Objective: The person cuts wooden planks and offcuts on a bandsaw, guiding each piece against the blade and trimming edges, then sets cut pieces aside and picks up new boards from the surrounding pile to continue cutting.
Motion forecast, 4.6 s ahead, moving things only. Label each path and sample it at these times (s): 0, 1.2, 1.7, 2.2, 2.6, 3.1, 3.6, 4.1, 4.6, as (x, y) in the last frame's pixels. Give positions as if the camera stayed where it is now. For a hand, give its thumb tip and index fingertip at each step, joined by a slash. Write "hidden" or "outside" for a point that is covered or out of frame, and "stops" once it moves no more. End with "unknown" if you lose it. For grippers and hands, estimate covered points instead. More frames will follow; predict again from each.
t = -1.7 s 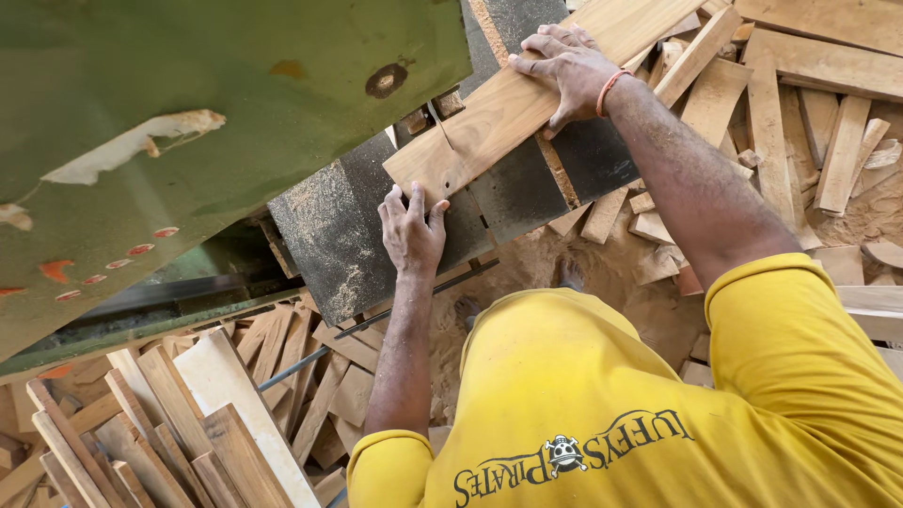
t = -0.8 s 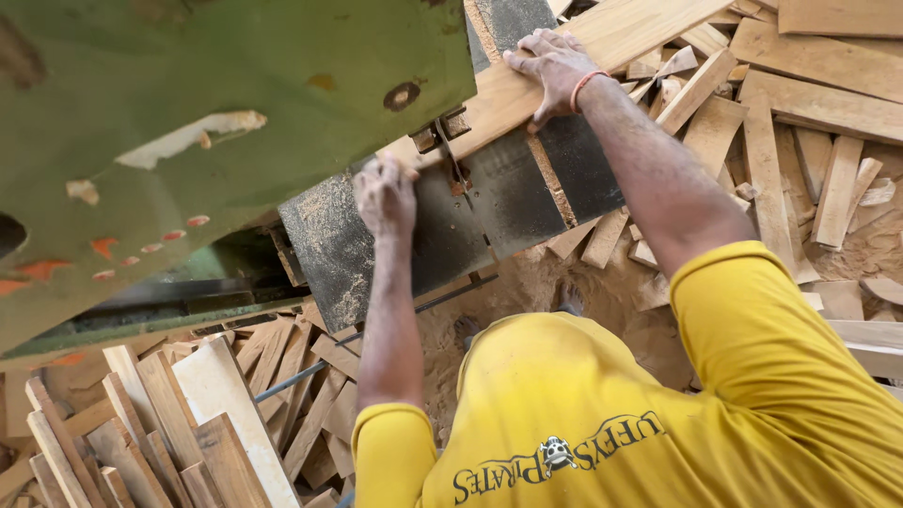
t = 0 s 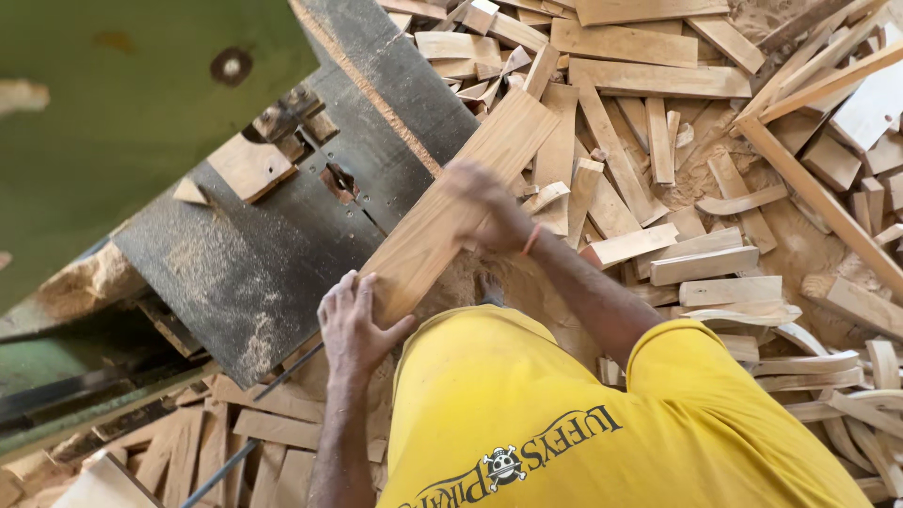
long wooden plank: (454, 209) (288, 319) (287, 317) (284, 312) (289, 308) (294, 308) (287, 303) (291, 301) (285, 297)
left hand: (412, 321)/(368, 274) (356, 304)/(319, 258) (354, 306)/(316, 260) (351, 301)/(312, 255) (354, 301)/(315, 257) (355, 298)/(314, 257) (347, 292)/(305, 251) (348, 292)/(307, 253) (342, 284)/(301, 245)
right hand: (454, 240)/(444, 186) (391, 210)/(383, 200) (385, 207)/(377, 198) (378, 201)/(371, 192) (382, 200)/(375, 193) (380, 197)/(376, 189) (372, 192)/(369, 185) (372, 192)/(369, 185) (365, 183)/(363, 178)

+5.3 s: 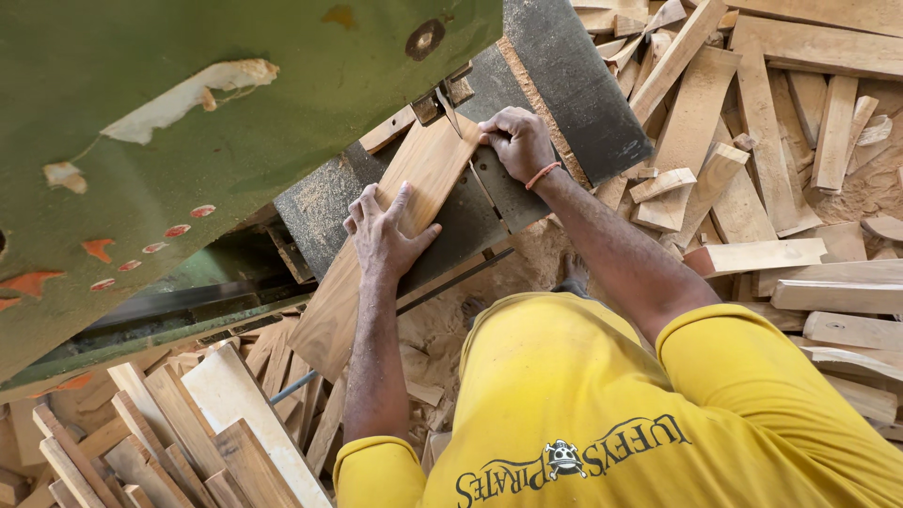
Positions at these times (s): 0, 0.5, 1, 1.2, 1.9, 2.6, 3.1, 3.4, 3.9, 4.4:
long wooden plank: (387, 243) (371, 232) (417, 247) (435, 253) (468, 272) (463, 265) (470, 268) (470, 275) (474, 279) (476, 266)
left hand: (438, 234)/(405, 189) (427, 214)/(393, 168) (461, 225)/(407, 190) (468, 221)/(415, 187) (448, 220)/(417, 186) (446, 216)/(419, 181) (447, 221)/(422, 188) (443, 223)/(420, 192) (442, 228)/(422, 198) (443, 223)/(422, 190)
right hand: (480, 136)/(484, 131) (477, 102)/(491, 106) (498, 321)/(493, 310) (479, 341)/(459, 323) (503, 374)/(514, 318) (494, 372)/(509, 321) (503, 372)/(515, 326) (508, 372)/(518, 334) (520, 370)/(525, 338) (530, 353)/(537, 325)

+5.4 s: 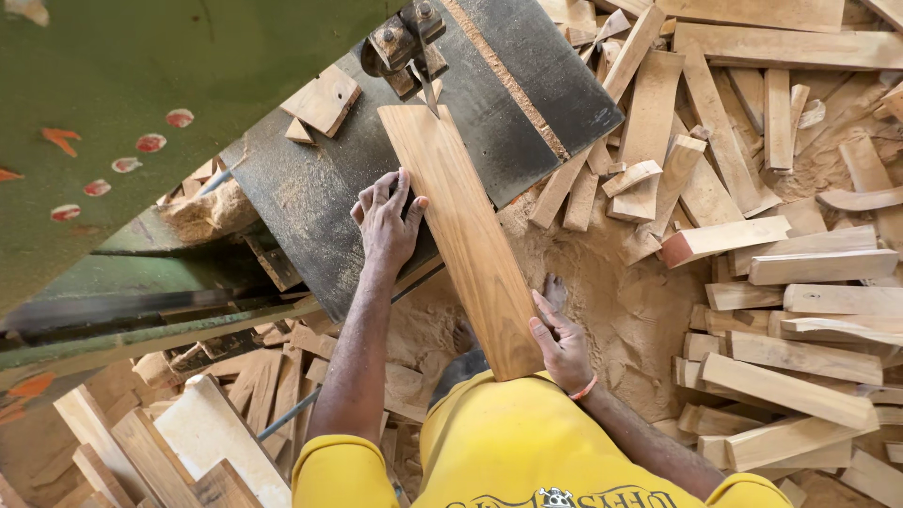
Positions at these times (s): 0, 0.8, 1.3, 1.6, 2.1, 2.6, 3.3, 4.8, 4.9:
long wooden plank: (467, 241) (463, 235) (459, 231) (455, 222) (449, 212) (444, 207) (434, 194) (421, 154) (420, 156)
left hand: (428, 200)/(402, 174) (427, 197)/(399, 170) (422, 189)/(394, 163) (419, 185)/(391, 161) (413, 176)/(385, 151) (408, 171)/(379, 146) (402, 164)/(373, 140) (488, 273)/(427, 217) (507, 284)/(448, 230)
right hand: (533, 324)/(535, 296) (535, 313)/(534, 287) (531, 303)/(530, 279) (529, 296)/(529, 272) (523, 285)/(523, 261) (520, 277)/(520, 252) (515, 265)/(515, 240) (513, 231)/(514, 212) (527, 247)/(520, 221)

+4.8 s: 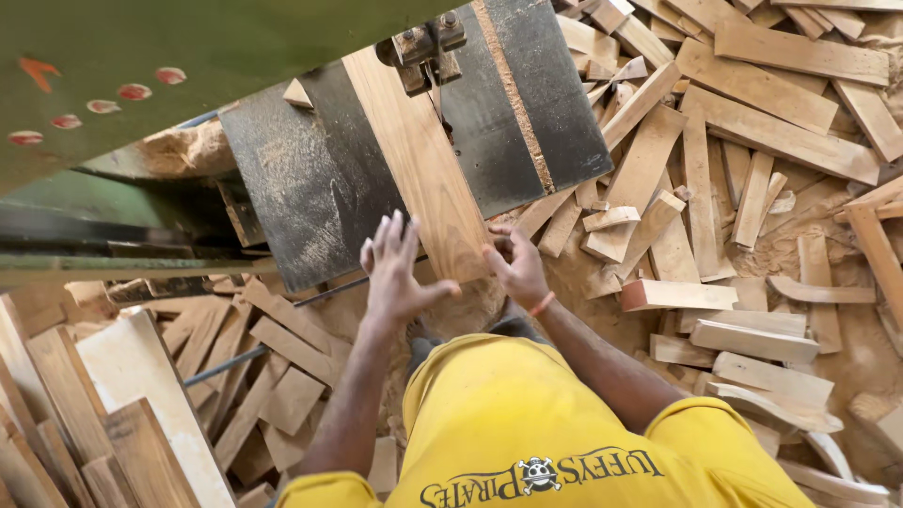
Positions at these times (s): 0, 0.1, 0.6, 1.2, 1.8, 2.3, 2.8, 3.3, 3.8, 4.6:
long wooden plank: (416, 152) (415, 154) (410, 136) (410, 125) (403, 110) (409, 114) (407, 109) (398, 102) (394, 97) (391, 95)
left hand: (453, 283)/(407, 216) (467, 298)/(424, 233) (459, 260)/(420, 199) (457, 249)/(415, 186) (456, 233)/(412, 170) (458, 236)/(412, 177) (455, 221)/(408, 165) (450, 212)/(403, 157) (446, 206)/(398, 149) (440, 191)/(391, 134)
right hand: (486, 248)/(492, 231) (495, 267)/(495, 241) (490, 239)/(491, 217) (482, 226)/(487, 206) (480, 210)/(485, 188) (482, 216)/(487, 197) (480, 200)/(483, 183) (473, 190)/(478, 174) (469, 183)/(475, 167) (463, 165)/(470, 155)

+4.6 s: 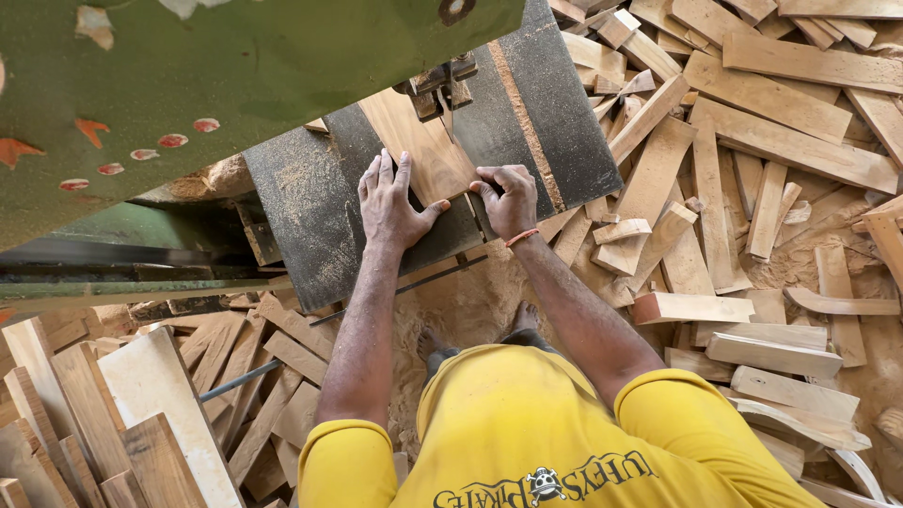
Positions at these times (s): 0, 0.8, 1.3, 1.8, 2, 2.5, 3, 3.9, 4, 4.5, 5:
long wooden plank: (401, 116) (401, 121) (404, 125) (404, 126) (401, 124) (390, 106) (347, 90) (454, 229) (457, 250) (569, 249) (584, 187)
left hand: (449, 207)/(401, 153) (442, 193)/(395, 146) (441, 189)/(394, 143) (436, 181)/(389, 138) (434, 177)/(387, 134) (430, 155)/(381, 109) (350, 131)/(327, 111) (443, 277)/(404, 240) (439, 266)/(396, 227) (577, 236)/(561, 184) (584, 157)/(562, 127)
right hand: (471, 181)/(478, 171) (464, 168)/(473, 162) (473, 163)/(473, 157) (467, 153)/(469, 149) (466, 144)/(471, 140) (493, 173)/(492, 172) (623, 284)/(622, 284) (521, 291)/(516, 283) (541, 311)/(534, 299) (656, 295)/(648, 300) (680, 201)/(678, 201)

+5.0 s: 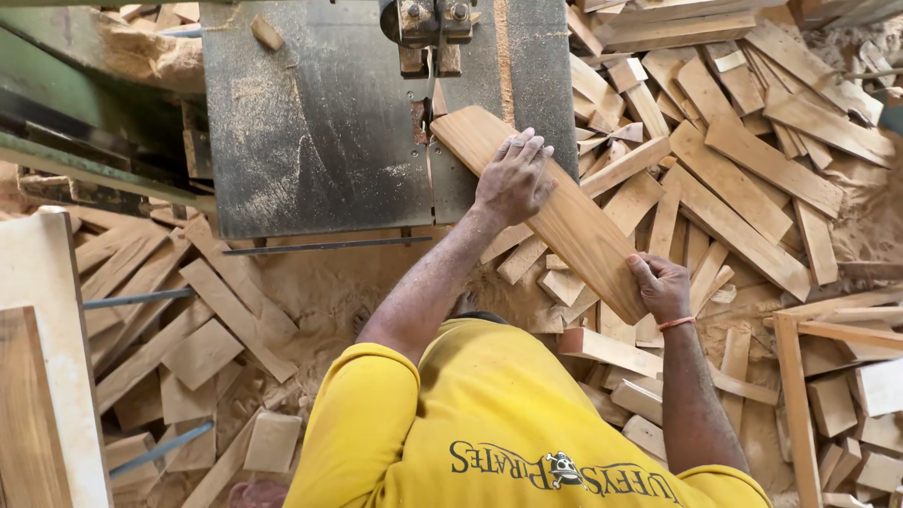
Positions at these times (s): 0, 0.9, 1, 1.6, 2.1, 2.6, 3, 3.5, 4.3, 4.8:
long wooden plank: (547, 212) (530, 218) (528, 221) (516, 233) (501, 251) (477, 258) (456, 259) (453, 258) (441, 255) (442, 249)
left hand: (555, 182)/(544, 146) (538, 183)/(533, 151) (537, 186)/(532, 154) (530, 198)/(530, 167) (519, 214)/(522, 183) (506, 228)/(510, 196) (494, 235)/(498, 206) (486, 286)/(495, 249) (470, 280)/(481, 248) (472, 268)/(483, 238)
right hand: (629, 253)/(628, 252) (606, 276)/(604, 266) (600, 282)/(597, 272) (578, 305)/(580, 291) (545, 330)/(549, 311) (512, 346)/(521, 327) (474, 354)/(498, 331) (466, 351)/(489, 327) (448, 345)/(474, 325) (448, 335)/(474, 314)

